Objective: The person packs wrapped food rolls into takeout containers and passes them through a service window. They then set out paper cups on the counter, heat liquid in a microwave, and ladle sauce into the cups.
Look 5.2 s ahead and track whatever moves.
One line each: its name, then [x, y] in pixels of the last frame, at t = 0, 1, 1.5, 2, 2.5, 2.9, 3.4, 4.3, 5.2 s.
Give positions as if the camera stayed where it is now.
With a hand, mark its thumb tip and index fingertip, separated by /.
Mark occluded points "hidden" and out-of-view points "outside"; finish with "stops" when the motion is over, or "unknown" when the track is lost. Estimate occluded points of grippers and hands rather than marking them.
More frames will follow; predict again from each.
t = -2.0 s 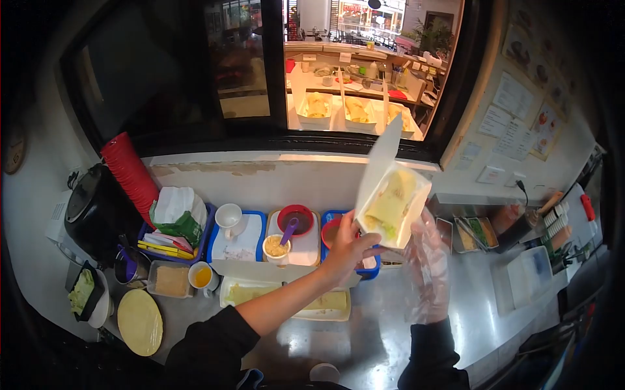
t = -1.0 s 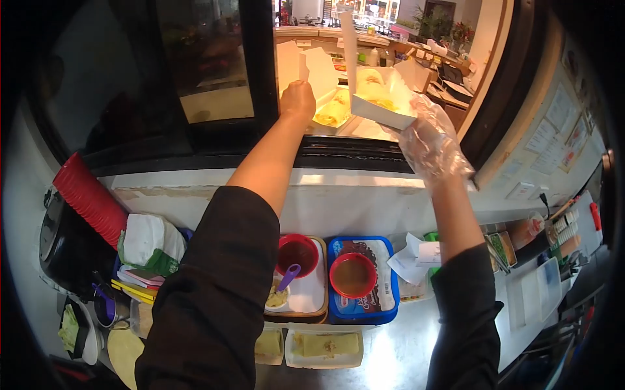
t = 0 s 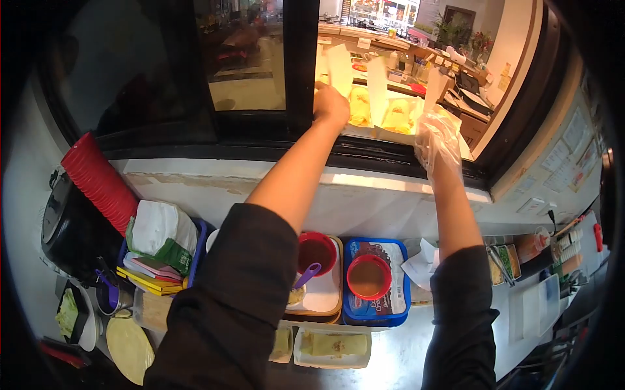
white takeout box with food roll: [398, 119] [341, 98] stops
white takeout box with food roll: [357, 109] [315, 94] stops
white takeout box with food roll: [449, 121] [449, 121] [449, 121] [449, 121] [449, 121] [446, 127] [433, 120] [419, 118] [419, 118]
white takeout box with food roll: [333, 347] [333, 347] [333, 347] [337, 350] [378, 353] [403, 113] [381, 105] [376, 107] [376, 107]
white takeout box with food roll: [281, 344] [281, 344] [281, 344] [281, 344] [281, 344] [281, 344] [281, 344] [258, 349] [434, 277]
left hand: [330, 96]/[322, 94] [378, 107]/[346, 68] [309, 339]/[303, 327] [333, 336]/[353, 330] [371, 309]/[384, 297] [361, 43]/[362, 44] [357, 65]/[352, 67] [232, 329]/[244, 317] [333, 227]/[352, 200]
right hand: [431, 124]/[430, 113] [368, 105]/[368, 97] [419, 306]/[420, 301] [380, 366]/[374, 365] [445, 350]/[440, 344] [464, 141]/[460, 138] [445, 135]/[440, 134] [435, 348]/[438, 342] [440, 374]/[445, 365]

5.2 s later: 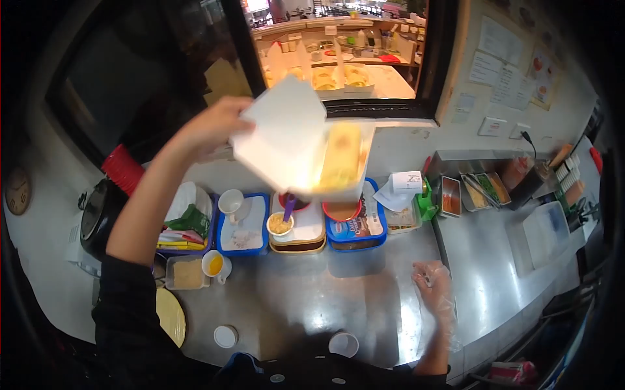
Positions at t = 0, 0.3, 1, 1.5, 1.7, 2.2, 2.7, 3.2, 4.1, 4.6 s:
white takeout box with food roll: [340, 158] [392, 73] [395, 79] hidden hidden hidden hidden hidden hidden hidden
stack of small white cups: [343, 344] [343, 344] [343, 344] [343, 344] [325, 338] [256, 332] [189, 326] [293, 351] [295, 313] [288, 331]
small white cup: hidden hidden hidden hidden hidden hidden hidden hidden [340, 312] [294, 289]
left hand: [257, 129]/[268, 120] [345, 36]/[346, 37] [377, 46]/[371, 45] [305, 322]/[320, 302] [323, 363]/[323, 327] [255, 353]/[241, 321] [193, 341]/[177, 318] [285, 372]/[285, 344] [301, 330]/[282, 303] [285, 358]/[278, 322]
right hand: [416, 276]/[417, 266] [430, 272]/[432, 261] [416, 281]/[417, 272] [356, 346]/[363, 328] [333, 335]/[336, 333] [293, 309]/[295, 304] [245, 333]/[240, 319] [308, 373]/[318, 366] [327, 326]/[343, 305] [294, 328]/[298, 324]

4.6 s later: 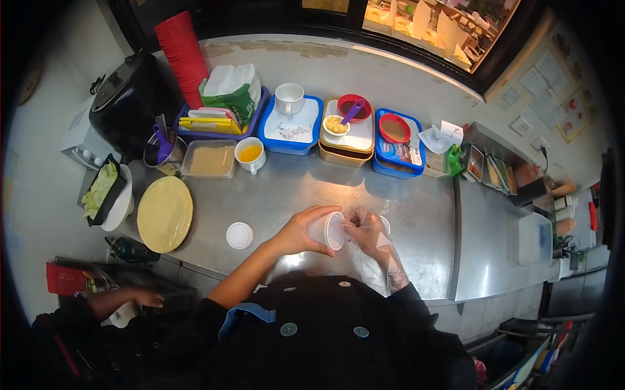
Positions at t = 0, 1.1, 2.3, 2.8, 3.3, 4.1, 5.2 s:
stack of small white cups: [328, 230] [322, 212] hidden [336, 233] [324, 246] [308, 231] [286, 227]
left hand: [332, 254]/[338, 208] [331, 224]/[338, 210] [319, 208]/[311, 175] [346, 247]/[342, 220] [337, 244]/[337, 243] [308, 218]/[316, 223] [296, 226]/[293, 217]
right hand: [343, 224]/[346, 221] [334, 236]/[333, 228] [354, 193]/[359, 187] [362, 237]/[362, 229] [343, 262]/[343, 257] [360, 229]/[358, 227] [337, 231]/[340, 229]

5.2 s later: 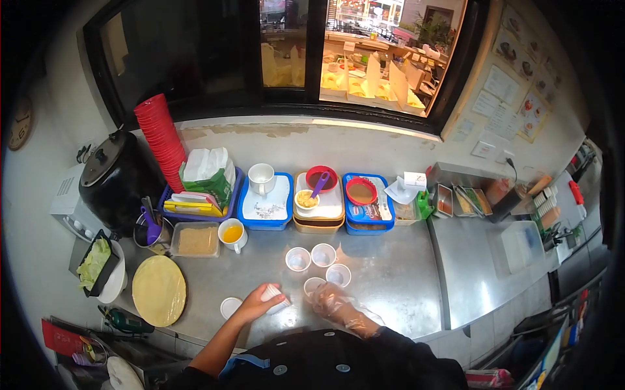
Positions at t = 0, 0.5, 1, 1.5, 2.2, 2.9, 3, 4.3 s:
stack of small white cups: [274, 298] [291, 310] [297, 304] [284, 284] [289, 282] stops
stack of round white lids: [231, 308] [231, 308] [231, 308] [231, 308] [248, 292] [250, 280] stops
red bowl of light brown sauce: [360, 191] [360, 191] [360, 191] [360, 191] [360, 191] [355, 190] [351, 192] [120, 238]
left hand: [283, 296]/[279, 288] [301, 317]/[304, 303] [306, 313]/[304, 297] [294, 296]/[278, 279] [253, 307]/[246, 279] [213, 294]/[197, 275] [190, 288]/[176, 272] [79, 233]/[73, 230]
right hand: [322, 295]/[324, 293] [307, 325]/[308, 321] [313, 312]/[317, 309] [346, 314]/[342, 311] [366, 253]/[369, 243] [346, 203]/[361, 177] [344, 206]/[356, 175] [111, 254]/[104, 207]

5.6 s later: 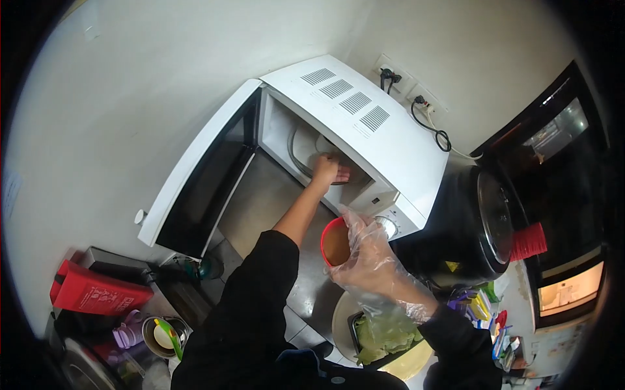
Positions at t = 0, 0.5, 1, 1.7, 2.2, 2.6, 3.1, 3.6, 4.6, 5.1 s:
red bowl of light brown sauce: [339, 244] [326, 214] [326, 180] [325, 148] [325, 148] [325, 148] hidden hidden hidden hidden
microwave door: [202, 175] [202, 175] [202, 175] [202, 175] [206, 160] [253, 201] [326, 184] [322, 178] stops
white mug of brown sauce: [325, 146] [314, 147] [243, 190] [424, 160] [428, 160] [428, 160] [428, 160] [428, 160] [420, 150] [408, 140]
left hand: [339, 160]/[342, 156] [304, 158]/[308, 166] [216, 210]/[224, 229] [416, 159]/[412, 176] [227, 109]/[194, 94] [242, 263]/[218, 230] [374, 220]/[362, 210] [377, 236]/[357, 242] [400, 140]/[396, 141] [390, 123]/[385, 129]
right hand: [338, 264]/[349, 209] [319, 234]/[341, 186] [317, 139]/[329, 138] [402, 340]/[412, 308] [470, 359]/[485, 344] [466, 361]/[479, 348] [455, 376]/[466, 365] [454, 379]/[466, 369] outside/[472, 389] outside

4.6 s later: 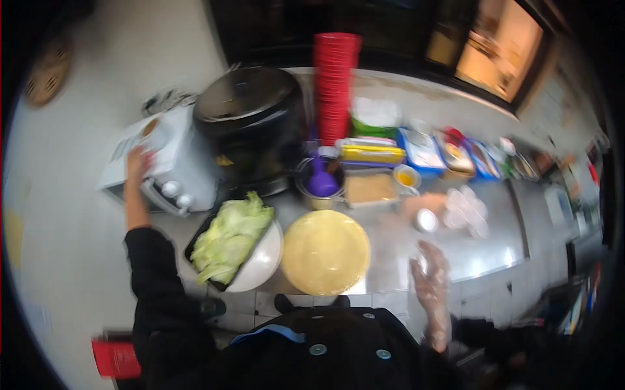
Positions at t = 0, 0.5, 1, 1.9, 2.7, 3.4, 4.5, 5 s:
white mug of brown sauce: [154, 134] [150, 137] [163, 157] [297, 226] [376, 221] [448, 215] [458, 201] [450, 197]
metal ladle: hidden hidden [338, 156] [335, 157] [423, 184] [476, 222] [481, 211] [477, 217]
left hand: [141, 144]/[146, 144] [135, 142]/[140, 145] [126, 183]/[136, 192] [265, 253]/[279, 266] [354, 236]/[357, 246] [433, 219]/[431, 230] [448, 205]/[446, 214] [441, 200]/[438, 209]
right hand: [417, 264]/[425, 244] [445, 279]/[452, 268] [347, 169]/[348, 165] [344, 146]/[342, 145] [470, 204]/[459, 199] [492, 254]/[496, 244] [508, 232]/[504, 230] [497, 236]/[493, 234]

